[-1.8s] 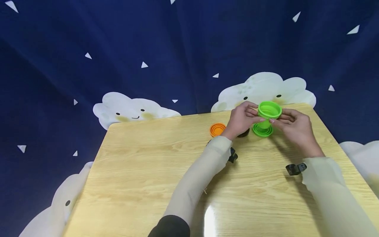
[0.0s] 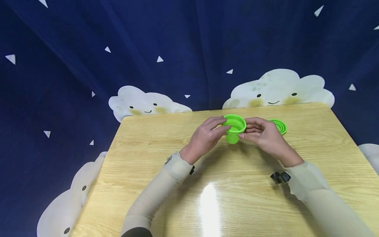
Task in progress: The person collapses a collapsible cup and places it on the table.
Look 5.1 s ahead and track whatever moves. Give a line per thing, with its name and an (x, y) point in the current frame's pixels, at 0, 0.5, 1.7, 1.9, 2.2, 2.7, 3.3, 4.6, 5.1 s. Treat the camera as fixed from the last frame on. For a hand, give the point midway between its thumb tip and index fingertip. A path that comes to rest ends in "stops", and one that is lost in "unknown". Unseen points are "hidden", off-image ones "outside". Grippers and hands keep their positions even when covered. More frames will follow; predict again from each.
green collapsible silicone cup: (234, 128) (233, 128) (235, 138) (234, 137) (235, 134) (240, 131) (238, 130) (232, 120) (237, 123)
left hand: (230, 130) (229, 129) (231, 129) (230, 127) (230, 125) (232, 133) (234, 139) (230, 129) (233, 134)

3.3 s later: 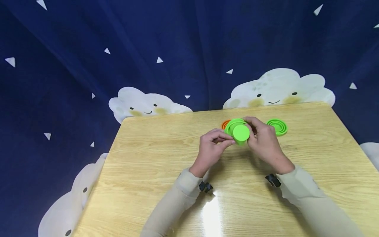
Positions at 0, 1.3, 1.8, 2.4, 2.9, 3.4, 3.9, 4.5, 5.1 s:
green collapsible silicone cup: (238, 130) (232, 120) (237, 123) (235, 120) (236, 123) stops
left hand: (235, 140) (230, 129) (234, 134) (226, 123) (228, 125) (228, 125) (225, 125) (229, 121) (230, 122)

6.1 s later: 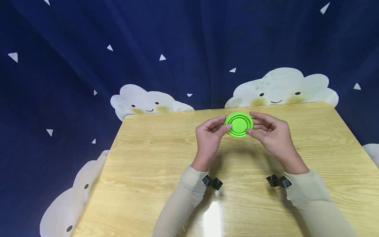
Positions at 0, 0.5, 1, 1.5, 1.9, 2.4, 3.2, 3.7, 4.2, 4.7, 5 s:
green collapsible silicone cup: (239, 124) (243, 125) (245, 123) (242, 121) (245, 122) (250, 122) (283, 121) (300, 124) (307, 124) (308, 125) (307, 127)
left hand: (230, 121) (233, 122) (236, 123) (237, 124) (240, 125) (246, 127) (278, 123) (295, 126) (302, 126) stops
right hand: (250, 123) (254, 122) (254, 123) (253, 125) (256, 125) (260, 126) (292, 125) (309, 128) (315, 128) stops

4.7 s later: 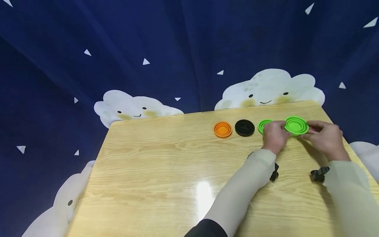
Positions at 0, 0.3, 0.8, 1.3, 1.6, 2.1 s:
left hand: (291, 127) (292, 128) (288, 131) (290, 132) (295, 135) (265, 119)

